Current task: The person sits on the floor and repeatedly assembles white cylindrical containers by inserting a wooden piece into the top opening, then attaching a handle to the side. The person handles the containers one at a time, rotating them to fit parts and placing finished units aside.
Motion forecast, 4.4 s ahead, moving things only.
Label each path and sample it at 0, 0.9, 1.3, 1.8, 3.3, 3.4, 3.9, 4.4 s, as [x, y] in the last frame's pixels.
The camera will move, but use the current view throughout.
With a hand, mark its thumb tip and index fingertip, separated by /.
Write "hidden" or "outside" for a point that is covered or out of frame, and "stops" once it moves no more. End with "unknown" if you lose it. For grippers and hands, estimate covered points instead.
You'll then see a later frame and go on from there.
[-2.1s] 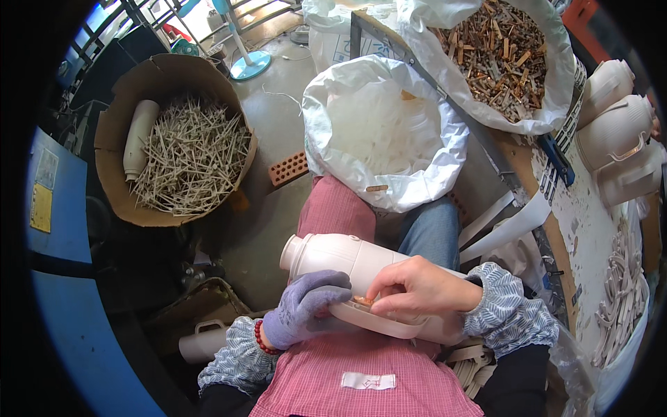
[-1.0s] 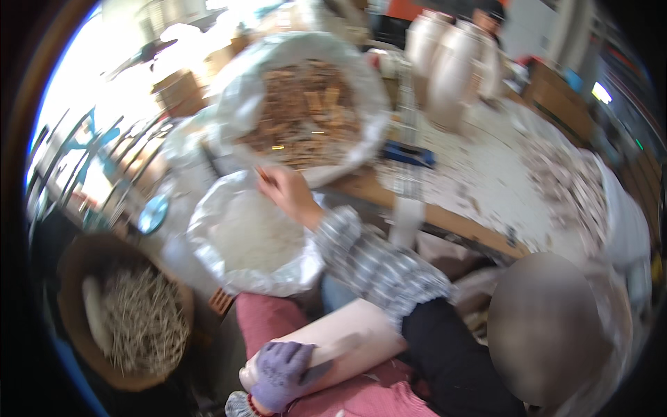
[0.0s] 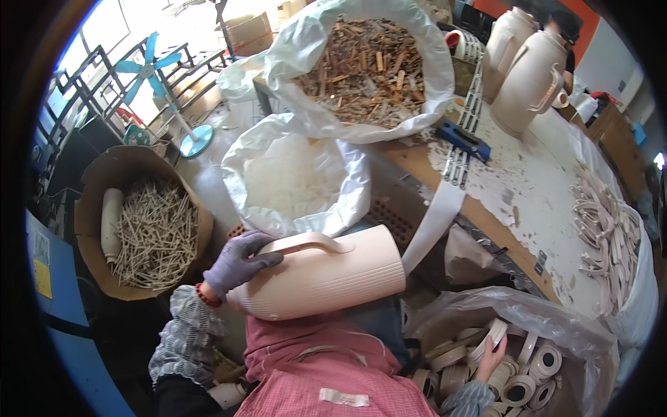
pale pink thermos shell: [318, 276] [287, 284] [283, 261] [256, 271] [317, 317] [317, 317] [285, 317] [284, 327]
round threaded base cap: [489, 340] [348, 245] [385, 229] [343, 281] hidden hidden hidden hidden
round threaded base cap: [489, 340] [348, 245] [385, 229] [343, 281] hidden hidden hidden hidden
pink U-shaped carry handle: hidden hidden hidden hidden [462, 160] [431, 191] [307, 211] [326, 222]
left hand: [281, 259]/[279, 243] [213, 301]/[226, 297] [206, 272]/[206, 263] [185, 225]/[188, 214] [325, 258]/[347, 214] [310, 277]/[335, 238] [268, 285]/[273, 279] [293, 294]/[298, 284]
right hand: [487, 336]/[501, 329] [345, 274]/[349, 250] [379, 242]/[379, 230] [342, 243]/[333, 240] [428, 239]/[469, 205] [410, 271]/[414, 233] [340, 286]/[332, 267] [364, 291]/[353, 276]

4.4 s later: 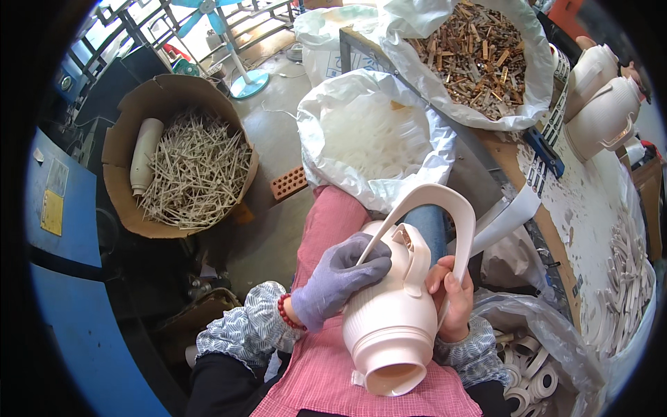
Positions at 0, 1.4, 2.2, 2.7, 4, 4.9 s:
pale pink thermos shell: [391, 308] [623, 144] [619, 139] stops
pale pink thermos shell: hidden hidden [223, 350] [252, 386] [268, 299] [256, 280]
thin plastic sprue: hidden hidden hidden hidden [260, 186] [159, 286]
left hand: [385, 266]/[388, 256] [328, 232]/[337, 220] [237, 356]/[223, 351] [241, 374]/[233, 367] [165, 272]/[195, 209] [188, 295]/[180, 265]
right hand: [451, 275]/[439, 258] [602, 162]/[618, 158] [556, 169]/[559, 164] [520, 186]/[520, 182] [298, 203]/[296, 171] [317, 304]/[338, 252]

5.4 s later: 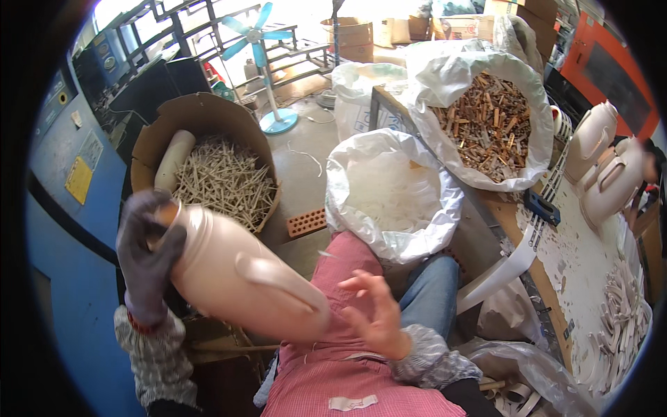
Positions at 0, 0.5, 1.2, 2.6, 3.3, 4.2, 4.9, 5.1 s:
pale pink thermos shell: [245, 279] [303, 212] [357, 287] [354, 283] [388, 198] [396, 211] [383, 214] [381, 216]
black label sticker: hidden hidden [367, 268] [345, 272] hidden hidden hidden hidden
translucent sealing ring: hidden hidden hidden hidden [467, 178] [437, 224] [423, 236] [418, 240]
left hand: [182, 231]/[168, 216] [302, 116]/[259, 109] [362, 228]/[359, 200] [347, 217]/[351, 188] [419, 242]/[430, 210] [408, 255]/[416, 231] [406, 265]/[416, 246] [399, 269]/[414, 249]
right hand: [341, 311]/[360, 268] [417, 294]/[431, 270] [381, 268]/[382, 272] [389, 261]/[397, 259] [468, 188]/[474, 168] [465, 218]/[461, 205] [439, 262]/[432, 252] [431, 261]/[428, 254]

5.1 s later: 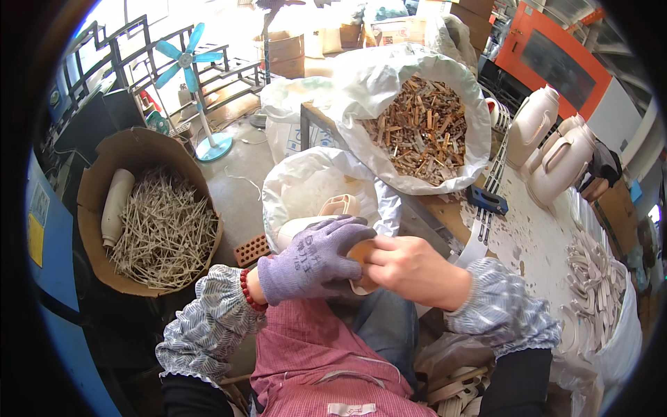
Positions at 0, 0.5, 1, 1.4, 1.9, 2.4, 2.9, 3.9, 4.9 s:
pale pink thermos shell: [321, 244] [326, 253] [332, 252] [331, 251] [327, 254] [279, 286] [278, 300] [353, 349] [364, 335]
translucent sealing ring: [363, 261] hidden hidden hidden [374, 284] hidden hidden hidden hidden
left hand: [349, 292]/[359, 272] [348, 311]/[361, 297] [367, 299]/[375, 281] [365, 301]/[374, 284] [354, 308]/[363, 296] [283, 326]/[289, 299] [233, 313]/[227, 313] [339, 305]/[343, 285] [341, 336]/[347, 314]
right hand: [380, 279]/[375, 272] [376, 301]/[378, 297] [382, 289]/[379, 274] [395, 288]/[390, 282] [390, 301]/[383, 295] [439, 171]/[434, 166] [429, 153]/[426, 136] [359, 301]/[355, 290] [432, 167]/[439, 164]

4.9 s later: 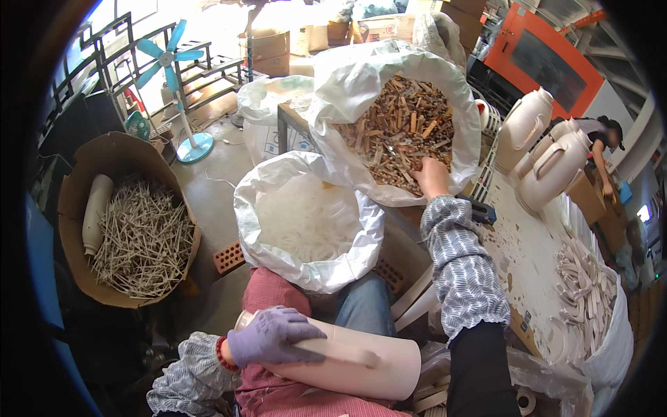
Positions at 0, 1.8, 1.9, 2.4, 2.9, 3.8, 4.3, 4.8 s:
pale pink thermos shell: [339, 360] [385, 363] [385, 362] [385, 359] [427, 290] [429, 289] [417, 283] [369, 296]
wooden-handled mallet: hidden [478, 379] [478, 379] [478, 379] [487, 331] [491, 230] [529, 261] [529, 261]
copper handle trim strip: hidden hidden hidden [400, 337] [445, 238] [452, 245] [440, 233] [373, 239]
left hand: [315, 360]/[321, 338] [321, 316]/[320, 299] [322, 314]/[320, 297] [332, 294]/[333, 289] [361, 229]/[369, 219] [378, 215]/[376, 216] [362, 228]/[373, 203] [290, 253]/[291, 240]
right hand: [414, 174]/[422, 170] [397, 343]/[398, 330] [396, 343]/[397, 330] [440, 345]/[442, 333] [459, 383]/[464, 383] [489, 242]/[493, 243] [480, 368]/[473, 373] [457, 373]/[469, 370]

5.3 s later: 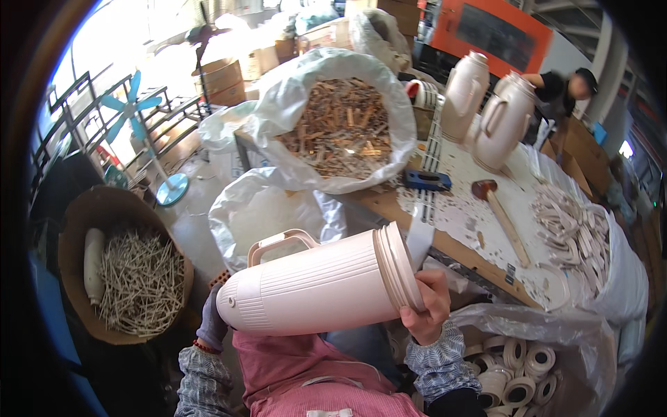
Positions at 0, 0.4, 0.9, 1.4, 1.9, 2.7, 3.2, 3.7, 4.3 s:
pale pink thermos shell: [311, 287] [302, 300] [284, 276] [294, 316] [319, 307] [324, 347] [293, 343] [299, 358] [236, 357]
round threaded base cap: [399, 268] [372, 278] [384, 256] hidden hidden hidden hidden hidden hidden
pink U-shaped carry handle: [561, 281] [561, 281] [561, 281] [561, 281] [575, 275] [400, 183] [284, 253] [283, 261] [205, 248]
copper handle trim strip: [273, 240] [281, 247] [295, 259] [315, 276] hidden hidden hidden [296, 302] hidden
left hand: [233, 299]/[232, 291] [242, 323]/[240, 303] [169, 288]/[169, 275] [222, 273]/[232, 244] [270, 323]/[272, 317] [314, 285]/[318, 275] [255, 332]/[259, 323] [288, 335]/[295, 326] [206, 339]/[212, 313]
right hand: [395, 307]/[406, 281] [367, 323]/[374, 301] [386, 252]/[373, 241] [450, 255]/[446, 249] [576, 267]/[574, 270] [394, 276]/[410, 239] [324, 322]/[315, 315] [350, 313]/[340, 308] [270, 294]/[270, 286]

